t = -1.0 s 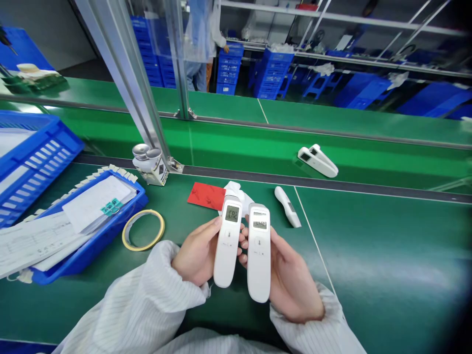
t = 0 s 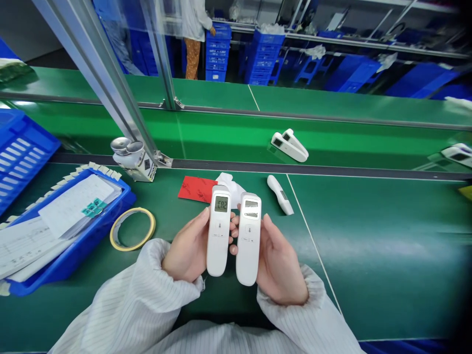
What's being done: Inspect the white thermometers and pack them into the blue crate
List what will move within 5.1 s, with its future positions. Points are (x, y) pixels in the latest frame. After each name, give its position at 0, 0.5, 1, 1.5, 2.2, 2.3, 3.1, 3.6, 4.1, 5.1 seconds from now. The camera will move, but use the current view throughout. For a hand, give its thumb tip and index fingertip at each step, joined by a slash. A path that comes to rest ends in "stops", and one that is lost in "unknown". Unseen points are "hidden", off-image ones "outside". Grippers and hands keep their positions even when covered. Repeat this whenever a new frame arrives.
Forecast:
white thermometer: (218, 232) (217, 231) (212, 233) (216, 233) (211, 234) (213, 230) (209, 229) (204, 232) (200, 202) (291, 213)
white thermometer: (249, 240) (247, 238) (244, 236) (243, 240) (247, 233) (249, 230) (244, 230) (248, 234) (248, 219) (270, 226)
left hand: (213, 206)/(236, 214) (211, 204)/(236, 216) (207, 204)/(225, 214) (214, 208)/(222, 200) (213, 207)/(225, 220) (213, 206)/(228, 217) (204, 204)/(218, 215) (207, 202)/(216, 198) (187, 192)/(189, 184) (224, 154)/(218, 140)
right hand: (262, 210)/(239, 215) (258, 211)/(234, 213) (255, 212)/(232, 216) (248, 222)/(232, 215) (251, 211)/(238, 214) (254, 209)/(239, 210) (252, 226)/(251, 197) (248, 235)/(254, 202) (256, 219)/(251, 214) (259, 234)/(279, 209)

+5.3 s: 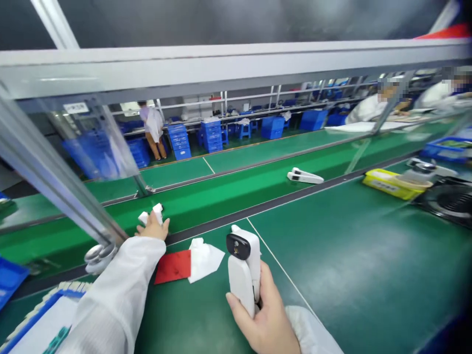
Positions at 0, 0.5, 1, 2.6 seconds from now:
white thermometer: (252, 261) (279, 254) (268, 248) (286, 229)
white thermometer: (240, 278) (266, 264) (283, 262) (307, 248)
white thermometer: (145, 219) (164, 235) (188, 255) hidden
white thermometer: (158, 213) (174, 228) (200, 250) hidden
right hand: (230, 291)/(243, 257) (256, 272)/(265, 249) (280, 260)/(259, 233) (302, 219)/(278, 204)

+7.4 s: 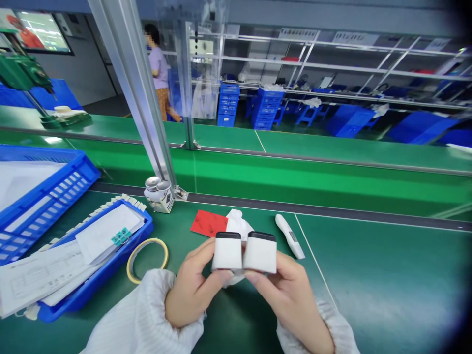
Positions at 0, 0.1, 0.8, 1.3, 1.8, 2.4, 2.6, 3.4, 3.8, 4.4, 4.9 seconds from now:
white thermometer: (227, 255) (222, 248) (216, 261) (217, 263) (218, 263) (218, 262) (215, 263) (216, 265) (216, 265) (217, 262) (215, 259)
white thermometer: (260, 255) (270, 254) (248, 268) (249, 269) (250, 269) (249, 269) (248, 269) (245, 267) (245, 268) (252, 263) (249, 262)
left hand: (231, 264)/(239, 250) (228, 256)/(232, 251) (211, 230)/(233, 246) (216, 234)/(233, 245) (215, 235)/(235, 247) (213, 233)/(235, 245) (211, 235)/(229, 249) (216, 233)/(229, 246) (212, 231)/(227, 248) (213, 233)/(235, 243) (206, 231)/(233, 239)
right hand: (243, 267)/(239, 258) (254, 262)/(248, 251) (266, 233)/(237, 245) (264, 234)/(236, 241) (265, 235)/(239, 245) (259, 236)/(235, 248) (257, 237)/(232, 247) (249, 247)/(236, 233) (249, 246)/(234, 246) (263, 239)/(241, 243) (271, 241)/(240, 244)

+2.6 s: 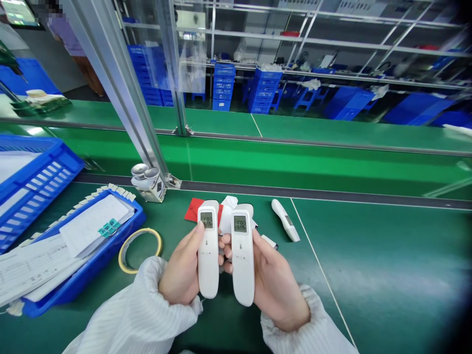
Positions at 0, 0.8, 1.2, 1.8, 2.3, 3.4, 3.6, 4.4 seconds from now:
white thermometer: (208, 251) (210, 252) (209, 253) (210, 250) (208, 247) (201, 249) (208, 245) (220, 267)
white thermometer: (243, 255) (239, 253) (239, 255) (247, 249) (244, 248) (248, 255) (255, 246) (281, 290)
left hand: (204, 222)/(223, 236) (209, 220)/(223, 233) (205, 219)/(221, 235) (206, 221)/(229, 230) (198, 219)/(227, 225) (201, 219)/(219, 233) (205, 219)/(217, 220) (221, 222)/(242, 240)
right hand: (252, 223)/(225, 234) (243, 233)/(230, 219) (243, 232)/(227, 233) (258, 225)/(234, 230) (266, 226)/(233, 231) (242, 253)/(261, 208) (257, 230)/(249, 212) (282, 248)/(253, 229)

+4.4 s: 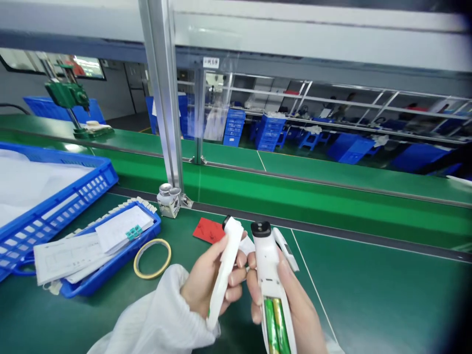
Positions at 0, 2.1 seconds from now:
white thermometer: (224, 270) (208, 235)
white thermometer: (271, 290) (248, 277)
left hand: (227, 234)/(243, 249) (197, 218)/(194, 207)
right hand: (272, 254)/(252, 242) (267, 272)/(260, 258)

